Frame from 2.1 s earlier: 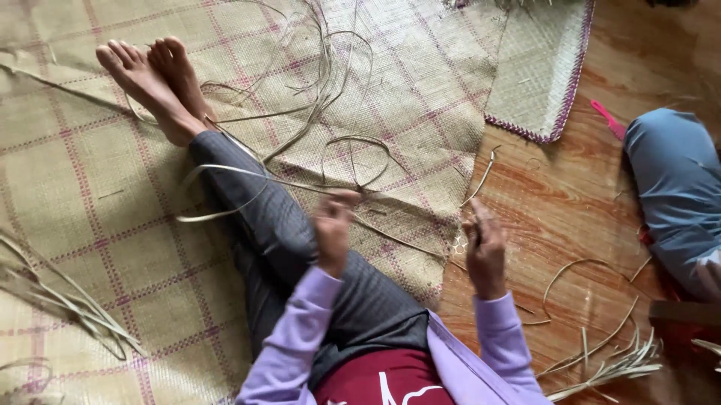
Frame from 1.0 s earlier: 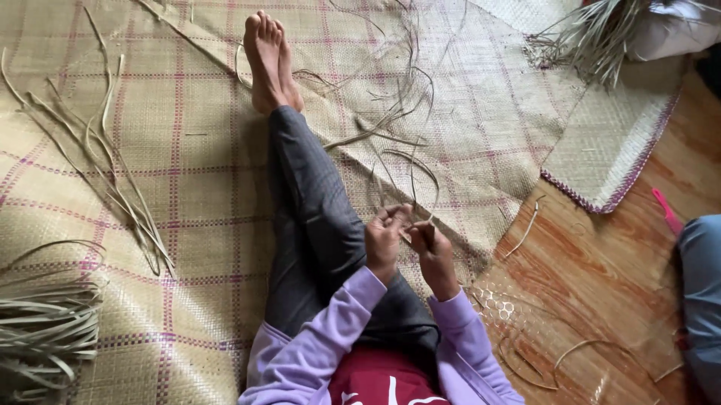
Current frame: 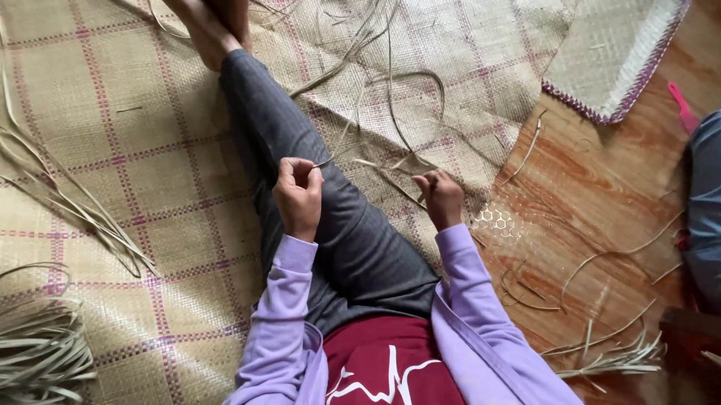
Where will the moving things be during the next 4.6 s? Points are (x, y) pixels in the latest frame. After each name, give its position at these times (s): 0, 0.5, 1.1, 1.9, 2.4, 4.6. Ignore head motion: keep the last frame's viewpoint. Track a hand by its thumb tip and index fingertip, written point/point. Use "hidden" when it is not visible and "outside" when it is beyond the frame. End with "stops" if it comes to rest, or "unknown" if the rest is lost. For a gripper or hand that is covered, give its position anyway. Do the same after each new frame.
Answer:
flat dark blade tool: (415, 173) (389, 161) (418, 130) (384, 151) (386, 156) hidden
long pale green leaf strip: (366, 164) (369, 163) (383, 177) (391, 126) (367, 125) hidden
left hand: (315, 171)/(314, 166) (347, 185)/(354, 172) (357, 200)/(363, 211) (382, 177)/(381, 185) (386, 189)/(389, 199) unknown
right hand: (411, 180)/(421, 184) (382, 143)/(379, 145) (409, 129)/(413, 125) (376, 163)/(390, 175) (382, 165)/(393, 180) (494, 167)/(491, 179)

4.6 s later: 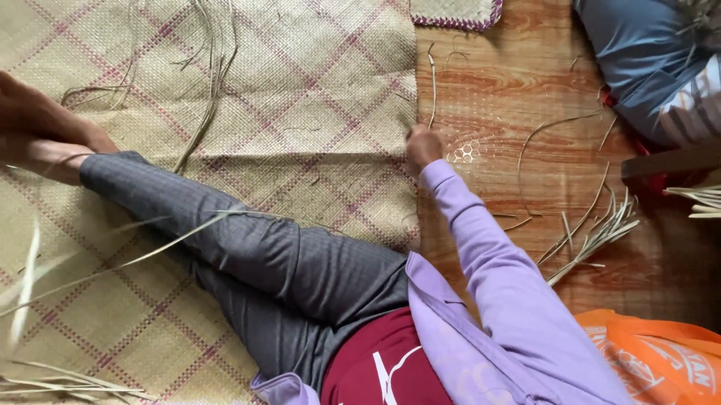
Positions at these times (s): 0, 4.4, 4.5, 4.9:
right hand: (405, 135)/(411, 146) outside unknown

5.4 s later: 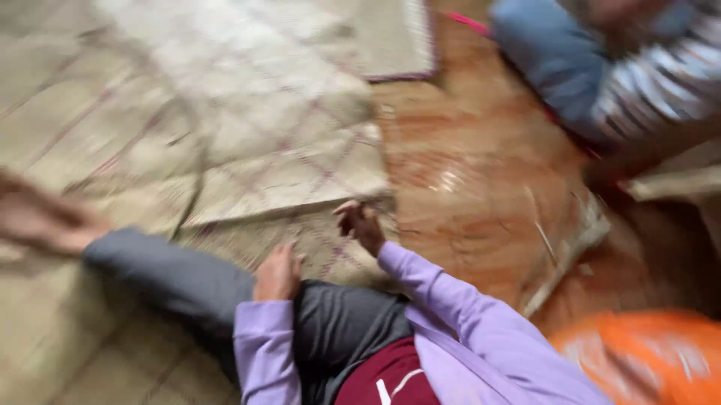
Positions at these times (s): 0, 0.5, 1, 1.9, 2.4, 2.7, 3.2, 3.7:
flat dark blade tool: hidden (270, 219) (204, 218) (203, 184) (154, 166) (122, 155) (291, 186) (308, 169)
bunch of thin leaf trimmings: (201, 158) (201, 158) (182, 142) (250, 118) (235, 147) stops
thin pale leaf strip: hidden hidden hidden hidden (120, 205) (131, 194) (239, 226) (277, 231)
left hand: (303, 260)/(295, 243) (304, 243)/(302, 232) (274, 250)/(272, 241) (249, 247)/(238, 236) (245, 257)/(241, 249) (241, 251)/(238, 243) (186, 252)/(197, 245) (196, 246)/(216, 241)
right hand: (350, 202)/(335, 212) (275, 235)/(262, 222) (220, 218)/(226, 218) (214, 188)/(204, 184) (149, 195)/(132, 187) (138, 162)/(139, 160) (291, 196)/(296, 197) (319, 165)/(308, 161)

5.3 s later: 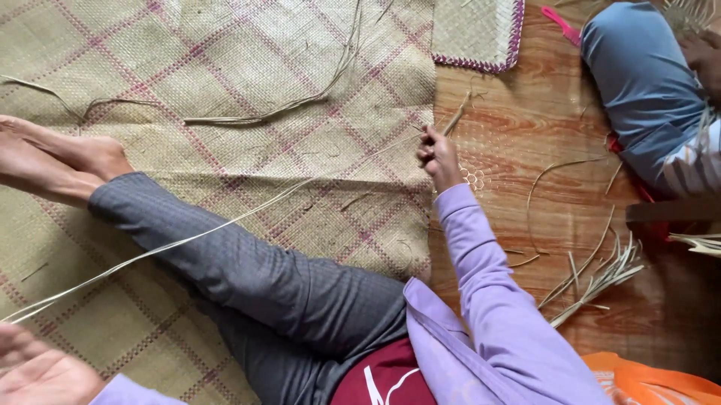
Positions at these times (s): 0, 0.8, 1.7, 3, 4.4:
flat dark blade tool: (453, 120) (365, 166) (354, 194) (481, 170) (365, 143)
thin pale leaf strip: (231, 222) (317, 155) (317, 169) hidden (372, 126)
left hand: outside (337, 181)/(337, 180) (343, 187)/(340, 191) (287, 56)/(267, 25) (356, 196)/(350, 186)
right hand: (432, 125)/(424, 125) (348, 190)/(351, 193) (355, 214)/(352, 216) (466, 163)/(462, 165) (358, 162)/(362, 167)

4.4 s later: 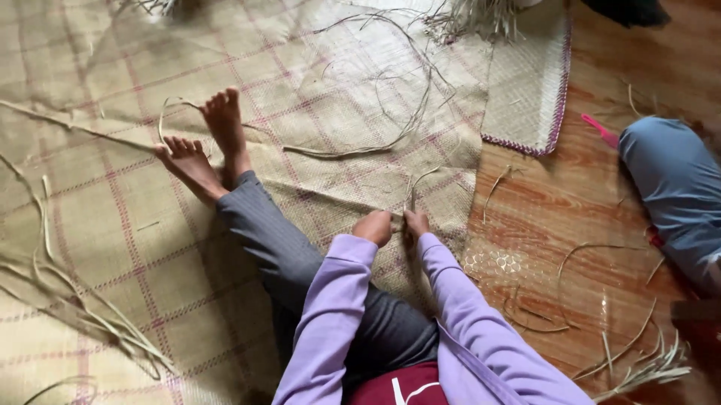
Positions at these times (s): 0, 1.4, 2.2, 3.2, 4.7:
flat dark blade tool: (411, 197) (371, 200) (363, 219) (370, 173) (352, 208)
thin pale leaf strip: (419, 180) (354, 198) (344, 199) (350, 172) (329, 221)
left hand: (394, 229)/(391, 221) (364, 217)/(361, 220) (353, 218)/(357, 221) (355, 202)/(356, 207) (317, 203)/(314, 206)
right hand: (403, 211)/(405, 217) (361, 217)/(362, 220) (356, 237)/(352, 239) (355, 187)/(358, 196) (347, 226)/(350, 229)

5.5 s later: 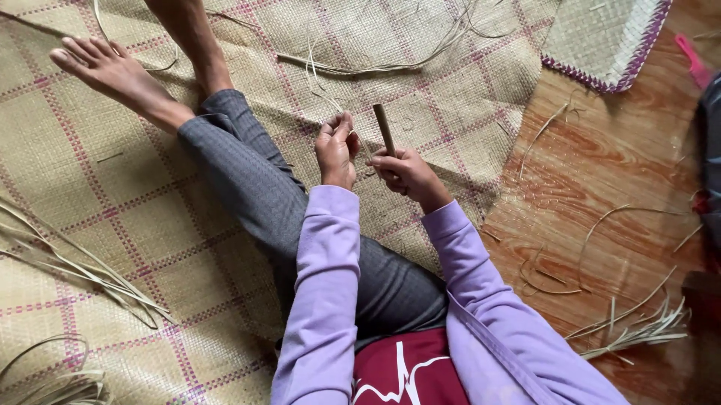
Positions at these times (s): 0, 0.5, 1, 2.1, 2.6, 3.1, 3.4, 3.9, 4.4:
flat dark blade tool: (384, 129) (397, 121) (409, 120) (404, 100) outside (406, 96) (407, 117) stops
thin pale leaf strip: (336, 107) (363, 105) (386, 106) (381, 117) (405, 85) (384, 98) (388, 103) (386, 115) (384, 114)
left hand: (348, 112)/(346, 118) (371, 139)/(369, 137) (384, 146)/(374, 134) (378, 149)/(377, 152) (389, 151)/(391, 156) (380, 140)/(382, 146) stops
right hand: (373, 157)/(373, 158) (374, 143)/(375, 149) (382, 138)/(388, 147) (378, 119)/(374, 119) outside (395, 107)/(397, 126) (383, 135)/(384, 141) (382, 131)/(384, 136) (386, 134)/(386, 135)

